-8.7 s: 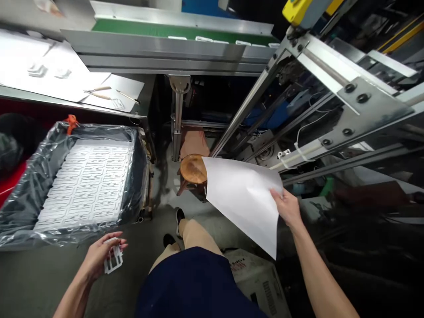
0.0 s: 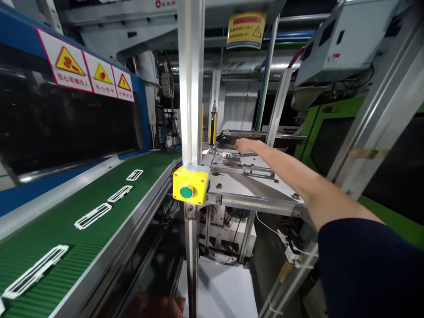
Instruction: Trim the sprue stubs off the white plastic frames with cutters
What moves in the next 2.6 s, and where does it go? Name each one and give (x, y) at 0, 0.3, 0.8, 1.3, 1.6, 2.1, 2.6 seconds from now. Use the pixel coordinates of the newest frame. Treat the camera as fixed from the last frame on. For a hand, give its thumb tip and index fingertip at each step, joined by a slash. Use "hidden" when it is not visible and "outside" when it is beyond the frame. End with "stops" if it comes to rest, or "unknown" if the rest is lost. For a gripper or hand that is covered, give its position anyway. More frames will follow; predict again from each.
white plastic frame: hidden hidden outside outside (183, 307) (185, 278) (198, 276)
left hand: (150, 274)/(158, 257) (158, 258)/(159, 250) (154, 314)/(171, 298) (157, 296)/(165, 298) (175, 268)/(184, 282) (166, 274)/(167, 276) (195, 274)/(187, 260)
right hand: (233, 152)/(234, 150) (227, 158)/(229, 156) (230, 133)/(233, 137) (228, 315)/(238, 316) outside (208, 269)/(203, 277) (216, 267)/(210, 262)

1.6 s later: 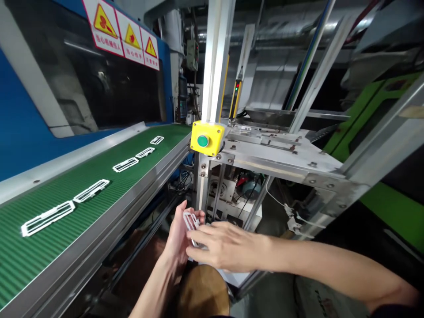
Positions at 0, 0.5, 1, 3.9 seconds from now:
white plastic frame: (192, 226) (196, 208) (206, 209) hidden
left hand: (188, 203)/(194, 213) (182, 202)/(182, 202) (204, 207)/(198, 198) outside
right hand: (205, 247)/(202, 248) (214, 206)/(209, 214) (221, 205)/(217, 203) (127, 261)/(103, 272)

